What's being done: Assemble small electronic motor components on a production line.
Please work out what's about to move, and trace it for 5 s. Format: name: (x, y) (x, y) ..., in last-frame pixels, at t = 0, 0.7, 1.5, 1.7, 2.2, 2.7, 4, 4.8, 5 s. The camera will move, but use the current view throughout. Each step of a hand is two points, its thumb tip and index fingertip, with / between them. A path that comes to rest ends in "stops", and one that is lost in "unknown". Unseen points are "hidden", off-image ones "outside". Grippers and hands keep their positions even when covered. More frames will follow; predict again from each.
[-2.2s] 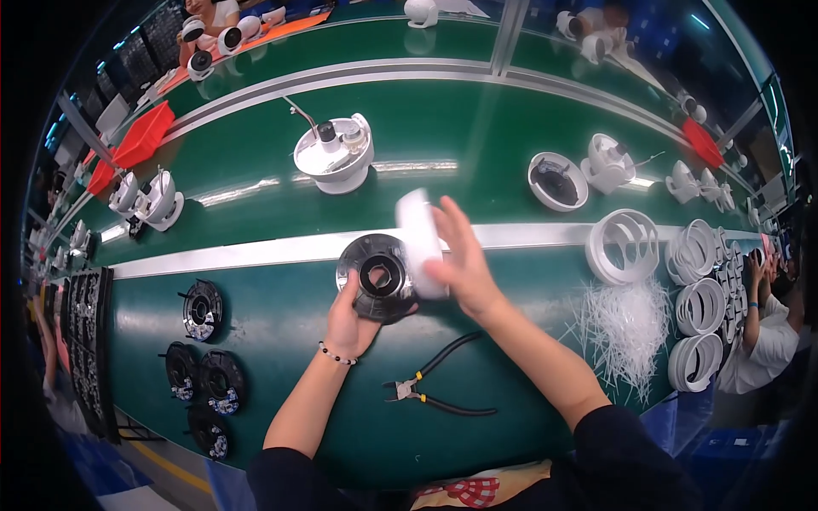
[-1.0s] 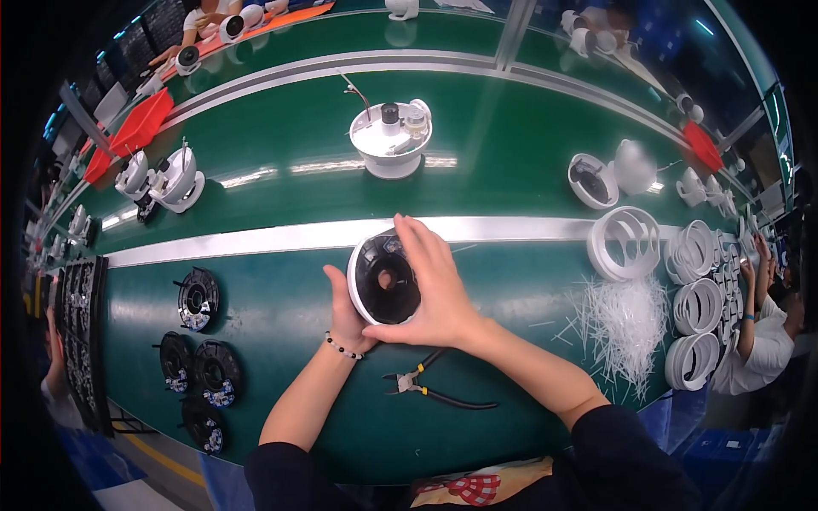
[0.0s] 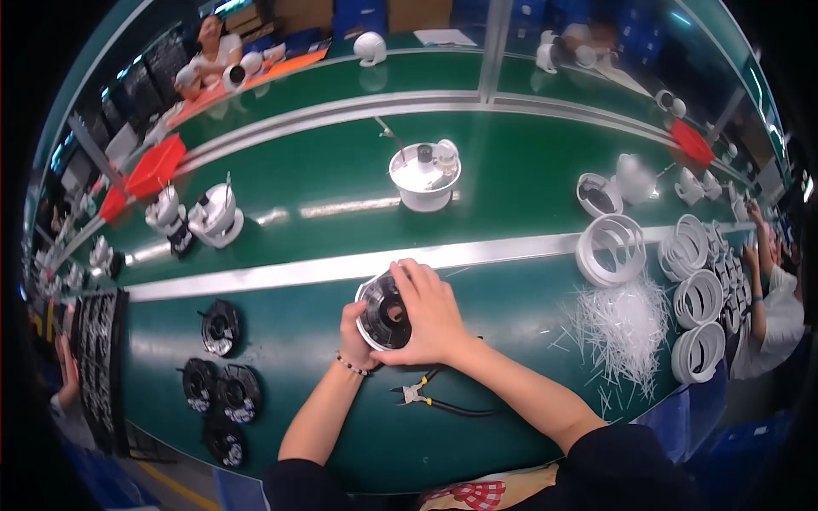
black round module with circuit board: (389, 310) (319, 209) (316, 192) stops
white plastic ring: (386, 310) (320, 209) (315, 196) stops
black and yellow cutting pliers: (427, 392) (388, 388) (446, 103) (432, 125) (428, 144) (372, 113) (269, 193) (295, 181) (307, 175)
left hand: (363, 299)/(398, 281) (299, 211)/(309, 215) (388, 163)/(386, 165) (396, 155)/(391, 157) (398, 155)/(394, 156) (453, 303)/(457, 297) (272, 191)/(278, 177) (287, 180)/(298, 170) (299, 177)/(303, 171)
right hand: (384, 350)/(400, 265) (435, 423)/(398, 368) (491, 103)/(466, 87) (465, 114)/(448, 108) (458, 134)/(451, 133) (420, 147)/(407, 113) (303, 202)/(306, 179) (330, 189)/(333, 172) (342, 185)/(345, 168)

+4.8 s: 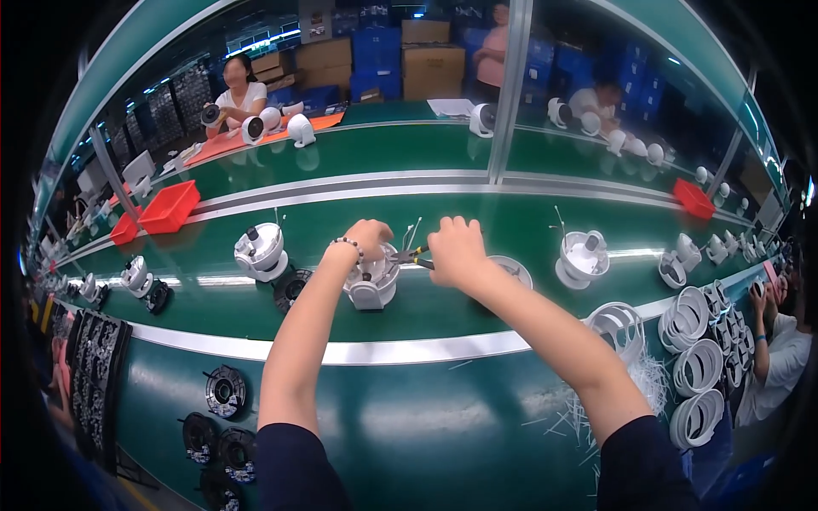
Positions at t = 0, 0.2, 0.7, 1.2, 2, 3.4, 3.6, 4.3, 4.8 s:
black and yellow cutting pliers: (414, 255) (428, 251) (450, 253) (466, 252) (455, 482) (408, 493) stops
black round module with circuit board: (291, 290) (291, 290) (291, 290) (291, 290) (359, 288) (351, 341) (356, 349) (309, 394) (316, 398)
white plastic ring: (615, 330) (615, 330) (615, 330) (615, 330) (615, 330) (442, 385) (435, 363) (352, 388) (380, 380)
left hand: (379, 252)/(388, 242) (391, 250)/(394, 244) (407, 251)/(403, 243) (429, 245)/(424, 242) (331, 280)/(312, 266) (353, 354)/(333, 337) (361, 362)/(339, 343) (332, 360)/(372, 355) (341, 359)/(380, 356)
right hand: (442, 268)/(444, 250) (455, 265)/(458, 247) (476, 263)/(477, 248) (494, 258)/(491, 246) (478, 493)/(459, 460) (444, 421)/(449, 347) (418, 402)/(454, 325) (361, 435)/(355, 332) (368, 421)/(384, 331)

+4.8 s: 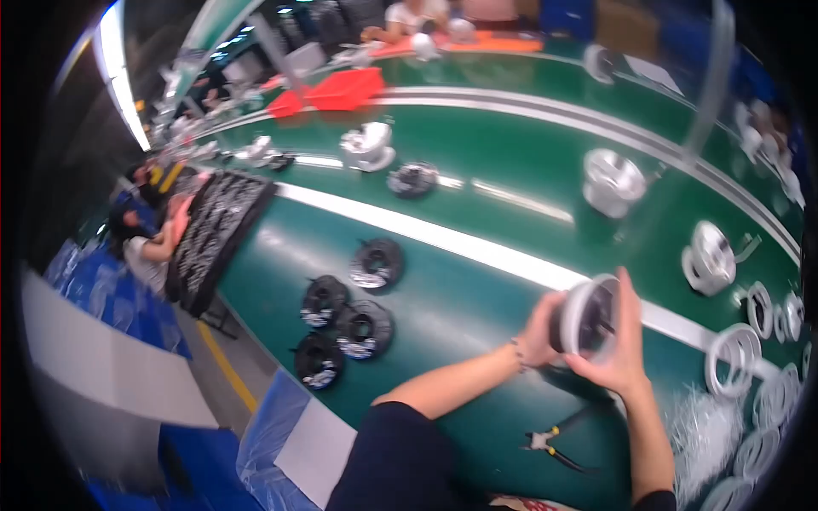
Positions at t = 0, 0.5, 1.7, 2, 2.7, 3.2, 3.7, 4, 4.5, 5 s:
black round module with circuit board: (585, 321) (563, 312) (564, 314) (565, 316) (544, 321) (521, 312) (502, 301) (494, 289) (530, 272) (542, 262)
white plastic ring: (592, 319) (568, 311) (572, 312) (571, 314) (563, 317) (520, 309) (502, 298) (495, 286) (531, 271) (542, 264)
left hand: (557, 285)/(590, 295) (534, 280)/(572, 283) (538, 280)/(574, 287) (543, 281)/(579, 286) (521, 283)/(561, 293) (489, 272)/(539, 289) (457, 273)/(516, 282) (456, 275)/(509, 273) (509, 234)/(544, 250) (510, 224)/(528, 231)
right hand: (565, 357)/(622, 272) (549, 353)/(614, 268) (548, 359)/(602, 274) (557, 371)/(596, 268) (545, 361)/(597, 277) (492, 350)/(564, 278) (465, 329)/(551, 280) (455, 312)/(546, 275) (526, 275)/(589, 259) (582, 265)/(564, 272)

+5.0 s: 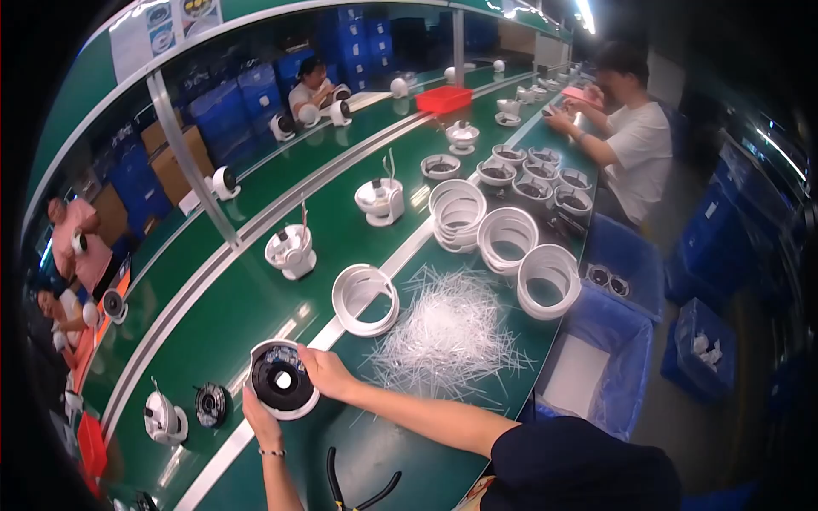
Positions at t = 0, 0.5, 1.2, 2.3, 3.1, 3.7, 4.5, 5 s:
black and yellow cutting pliers: (350, 501) (347, 506) (320, 296) (363, 178) (324, 140) (374, 379) (375, 467) (375, 467)
black round module with circuit board: (282, 378) (256, 350) (316, 276) stops
white plastic ring: (284, 379) (256, 350) (318, 275) stops
black round module with circuit board: (211, 405) (211, 405) (211, 405) (211, 405) (211, 405) (211, 405) (278, 388) (270, 412)
white plastic ring: (366, 298) (366, 298) (366, 298) (366, 298) (366, 298) (366, 298) (360, 303) (304, 387)
left hand: (244, 386)/(258, 374) (233, 356)/(248, 363) (273, 220)/(271, 216) (332, 173)/(342, 178) (304, 286)/(291, 266) (284, 289)/(271, 278) (251, 407)/(245, 399) (241, 445)/(227, 435)
right hand: (297, 348)/(300, 362) outside/(344, 490) (365, 289)/(341, 283) (384, 180)/(381, 170) (352, 150)/(341, 127) (406, 361)/(377, 345) (371, 293)/(368, 264) (295, 351)/(291, 352)

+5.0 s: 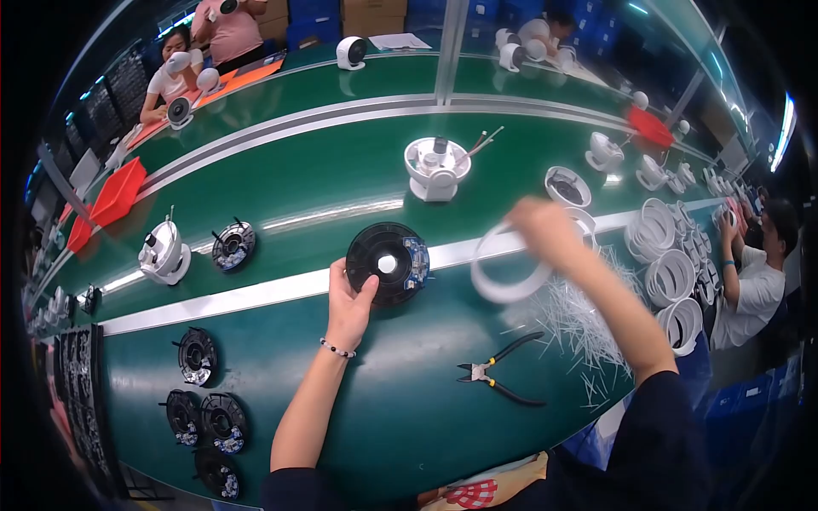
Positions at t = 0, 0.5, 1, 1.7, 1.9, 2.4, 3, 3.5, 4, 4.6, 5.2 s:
black and yellow cutting pliers: (495, 370) (495, 370) (495, 370) (495, 370) (495, 370) (495, 370) (370, 398) (521, 157) (498, 146) (506, 140) (552, 150)
black round module with circuit board: (387, 263) (358, 266) (358, 280) (330, 307) (312, 308) (295, 313) (312, 227) hidden hidden hidden hidden
white plastic ring: (510, 262) (442, 301) (388, 276) (344, 303) (329, 303) (318, 305) (312, 226) hidden hidden hidden hidden
left hand: (376, 275)/(362, 256) (353, 282)/(333, 266) (349, 312)/(354, 268) (286, 290)/(346, 273) (271, 296)/(332, 274) (284, 295)/(324, 273) (283, 214)/(296, 212) (412, 117)/(421, 114) (451, 146)/(466, 139) (475, 138)/(481, 136) (489, 136)/(486, 134)
right hand: (521, 227)/(514, 226) (434, 332)/(448, 254) (367, 314)/(413, 231) (329, 349)/(366, 255) (315, 350)/(351, 256) (301, 348)/(343, 260) (401, 439)/(364, 382) (546, 178)/(540, 164) (529, 159)/(526, 149) (535, 152)/(537, 144) (571, 164)/(570, 150)

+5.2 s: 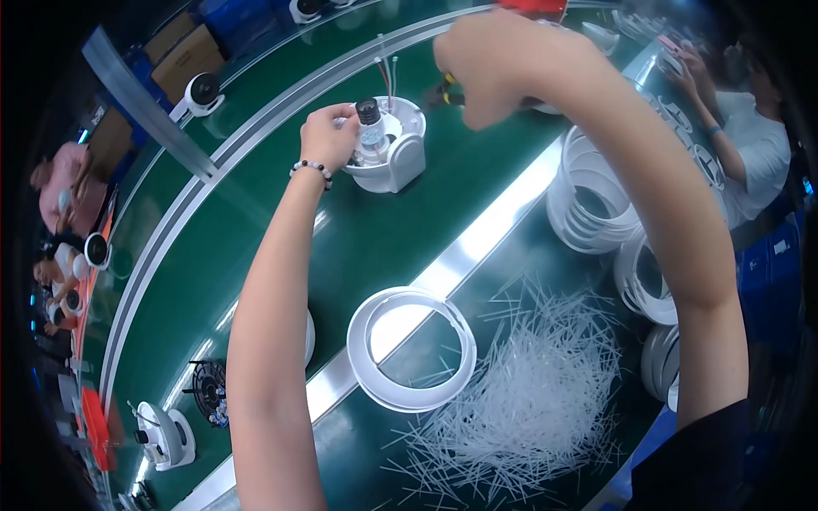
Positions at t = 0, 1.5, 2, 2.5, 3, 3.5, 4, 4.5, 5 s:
black and yellow cutting pliers: (446, 91) outside outside outside stops
black round module with circuit board: (211, 391) (211, 391) (279, 328) (265, 457) (287, 456) (275, 447) (262, 459) (256, 489) (257, 490)
white plastic ring: (412, 349) (412, 349) (412, 349) (412, 349) (398, 345) outside outside outside outside
left hand: (355, 121)/(353, 119) (311, 112)/(323, 105) (263, 325)/(237, 297) (243, 485)/(237, 471) (262, 481)/(257, 470) (255, 478)/(242, 464) (245, 483)/(230, 470) outside/(236, 487) (216, 495)/(230, 480)
right hand: (484, 105)/(471, 83) (543, 26)/outside outside (347, 459)/(355, 431) (351, 288)/(396, 279) outside/(355, 509) (328, 507)/(267, 452) outside/(217, 477) outside/(216, 486)

